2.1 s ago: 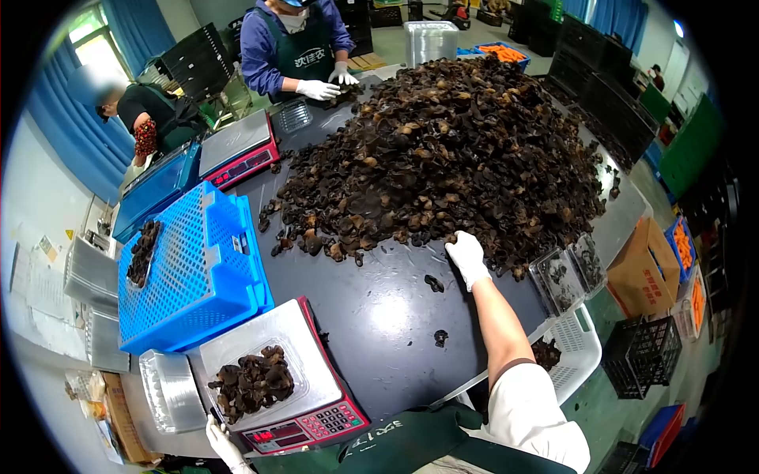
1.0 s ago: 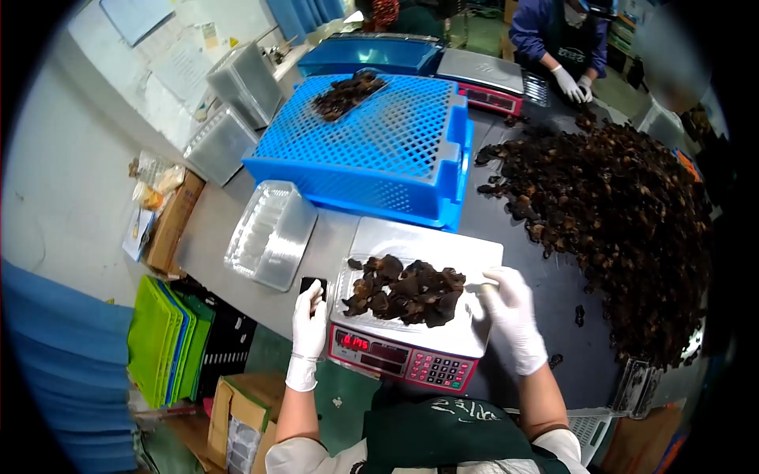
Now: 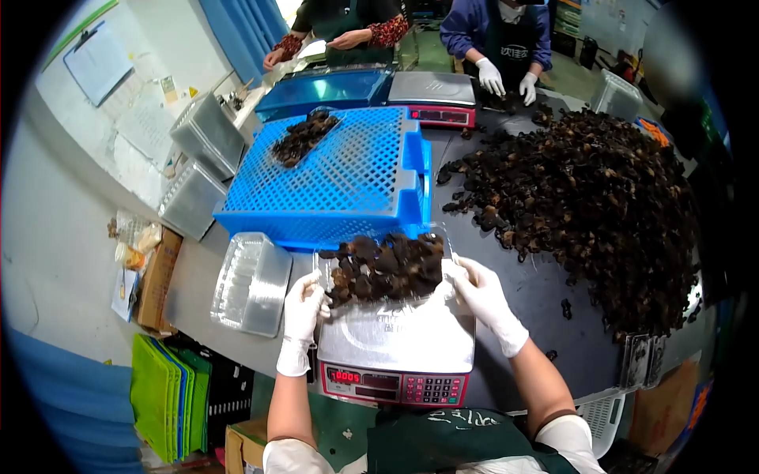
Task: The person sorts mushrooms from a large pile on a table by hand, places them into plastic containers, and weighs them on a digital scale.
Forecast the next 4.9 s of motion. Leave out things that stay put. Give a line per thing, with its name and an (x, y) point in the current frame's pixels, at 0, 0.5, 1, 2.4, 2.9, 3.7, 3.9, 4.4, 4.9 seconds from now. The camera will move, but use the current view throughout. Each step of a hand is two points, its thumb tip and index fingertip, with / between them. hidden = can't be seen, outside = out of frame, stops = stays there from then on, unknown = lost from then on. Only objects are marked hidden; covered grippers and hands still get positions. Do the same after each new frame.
clear plastic tray of mushrooms: (382, 268) (349, 181) (347, 148) stops
clear plastic tray: hidden hidden (255, 278) (403, 313) stops
left hand: (321, 290)/(318, 274) (305, 211)/(300, 203) (253, 278)/(248, 265) (469, 400)/(481, 378) (550, 416)/(565, 393) (573, 330)/(578, 302) (570, 444)/(583, 439) (558, 445)/(580, 435) (545, 437)/(557, 433)
right hand: (453, 275)/(451, 259) (426, 218)/(424, 207) (512, 313)/(506, 304) (588, 377)/(593, 373) (592, 408)/(588, 408) (600, 435)/(601, 429) (607, 428)/(608, 423) (613, 422)/(615, 416) (638, 356)/(639, 348)

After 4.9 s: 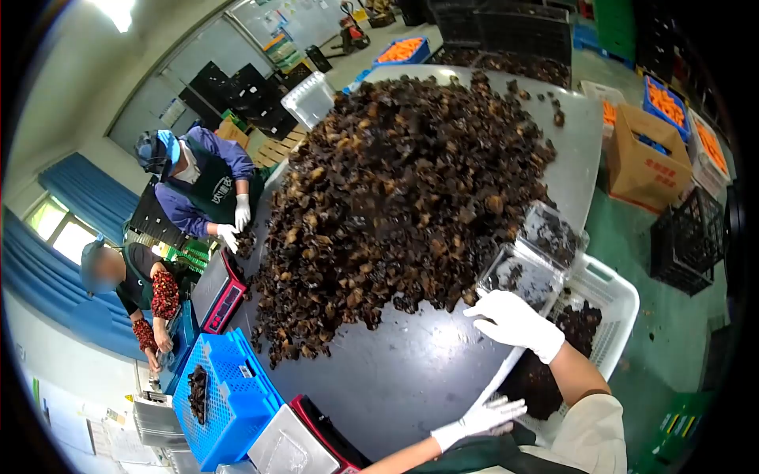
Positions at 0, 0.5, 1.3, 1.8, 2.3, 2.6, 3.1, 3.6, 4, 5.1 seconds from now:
large heap of dark mushrooms: (397, 201) (396, 200) (398, 205) (396, 225) (386, 231) (394, 229) (384, 241) (383, 235) (390, 224) (367, 287)
left hand: (505, 425)/(518, 407) (367, 372)/(347, 356) (361, 353)/(322, 349) (318, 352)/(296, 347) (320, 347)/(298, 345) (316, 358)/(290, 358) (305, 366)/(290, 362) (301, 370)/(298, 355) (304, 361)/(294, 356) outside/(294, 467)
right hand: (476, 323)/(471, 314) (405, 177)/(420, 165) (331, 330)/(337, 303) (411, 193)/(420, 185) (335, 273)/(337, 272) (315, 324)/(314, 313) (442, 198)/(451, 192) (349, 249)/(370, 232) (302, 295)/(310, 263) (423, 398)/(418, 390)

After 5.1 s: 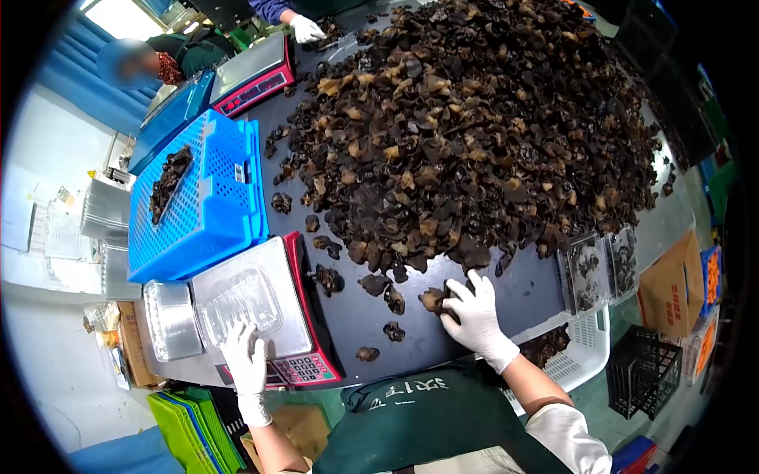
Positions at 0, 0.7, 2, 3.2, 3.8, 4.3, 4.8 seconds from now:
handful of dark mushrooms: hidden (426, 312) (415, 327) (414, 319) (436, 315) (418, 312) (416, 323)
left hand: (261, 345)/(249, 327) (397, 356)/(394, 334) (395, 345)/(395, 321) (369, 343)/(364, 340) (416, 289)/(418, 261) (382, 307)/(377, 285) (379, 334)/(381, 327)
right hand: (446, 318)/(448, 305) (411, 255)/(409, 243) (445, 333)/(440, 309) (420, 346)/(417, 339) (479, 284)/(488, 256) (445, 302)/(448, 282) (448, 314)/(447, 298)

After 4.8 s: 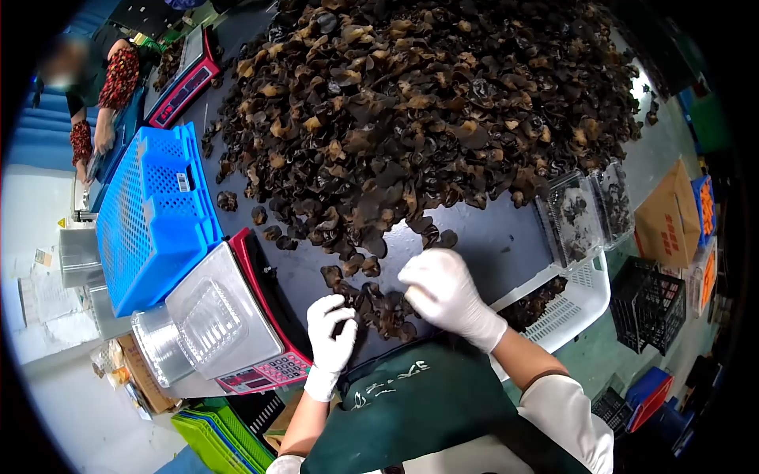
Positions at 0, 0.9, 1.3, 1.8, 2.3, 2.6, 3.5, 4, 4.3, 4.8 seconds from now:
left hand: (348, 321)/(348, 313) (325, 286)/(326, 271) (340, 260)/(327, 236) (348, 308)/(343, 307) (339, 276)/(343, 264) (320, 287)/(326, 276) (366, 298)/(372, 280) (358, 344)/(329, 311) (346, 339)/(320, 313) (334, 343)/(318, 307)
right hand: (415, 292)/(410, 275) (385, 290)/(386, 274) (451, 269)/(445, 255) (401, 312)/(405, 303) (422, 265)/(418, 248) (371, 297)/(360, 272) (406, 290)/(394, 260) (445, 275)/(440, 268) (424, 271)/(422, 265) (427, 270)/(419, 261)

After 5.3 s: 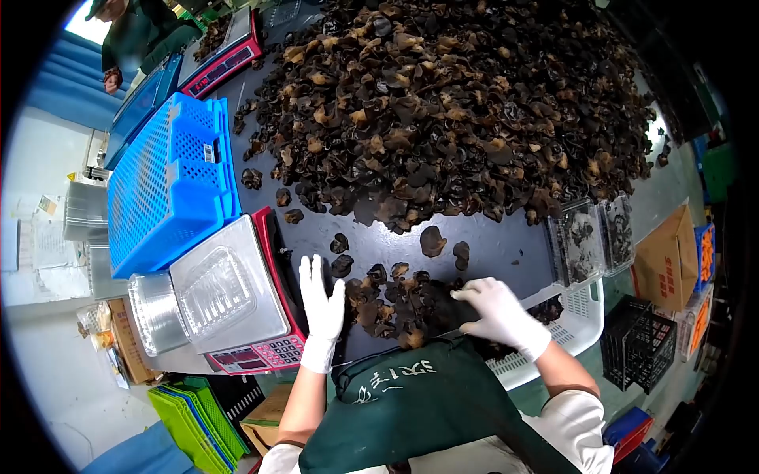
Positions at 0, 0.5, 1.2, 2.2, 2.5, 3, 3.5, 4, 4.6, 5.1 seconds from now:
clear plastic tray: (215, 293) (215, 293) (215, 293) (235, 288) (229, 296) (228, 293) (228, 293) (228, 293) (228, 293) (212, 305)
handful of dark mushrooms: (397, 306) (390, 305) (245, 312) (228, 293) (228, 293) (228, 293) (228, 293) (228, 293) (222, 298) (208, 306)
left hand: (341, 285)/(319, 257) (395, 335)/(372, 294) (242, 306)/(225, 286) (195, 311)/(187, 289) (206, 329)/(192, 309) (352, 286)/(360, 259) (406, 334)/(416, 315) (359, 367)/(363, 343) (235, 320)/(200, 281) (206, 340)/(170, 299)
right hand: (465, 330)/(459, 295) (405, 330)/(398, 286) (240, 328)/(227, 292) (334, 256)/(330, 238) (375, 260)/(376, 252) (371, 338)/(369, 323) (444, 270)/(445, 270) (421, 256)/(422, 243) (214, 315)/(192, 292) (237, 313)/(211, 277)

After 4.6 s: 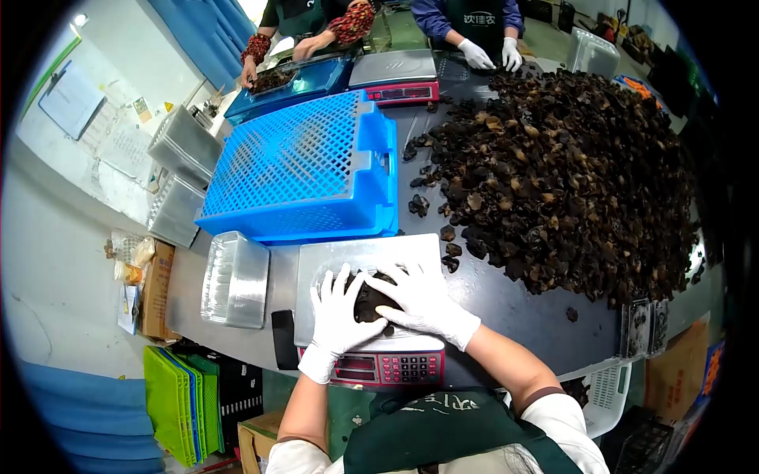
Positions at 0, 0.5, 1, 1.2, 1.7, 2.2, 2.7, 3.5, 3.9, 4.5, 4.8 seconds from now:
clear plastic tray: (374, 299) (375, 301) (372, 298) (372, 298) (372, 298) (372, 298) (381, 300) (298, 177) (263, 138) stops
handful of dark mushrooms: (375, 299) (374, 300) (373, 297) (372, 297) (371, 296) (371, 296) (381, 297) (297, 177) (262, 138) stops
left hand: (384, 324)/(362, 273) (353, 333)/(324, 276) (384, 331)/(378, 313) (348, 321)/(342, 302) (387, 360)/(379, 340) (411, 359)/(413, 343) (320, 319)/(315, 305) (252, 213)/(254, 209) (236, 217)/(228, 208) (227, 280)/(230, 285) (213, 273)/(216, 276)
right hand: (383, 310)/(371, 279) (423, 314)/(418, 272) (407, 322)/(409, 313) (415, 323)/(416, 316) (397, 365)/(391, 328) (504, 314)/(511, 284) (444, 315)/(443, 288) (361, 188)/(365, 177) (433, 236)/(426, 228) (545, 326)/(541, 317) (558, 341)/(558, 331)

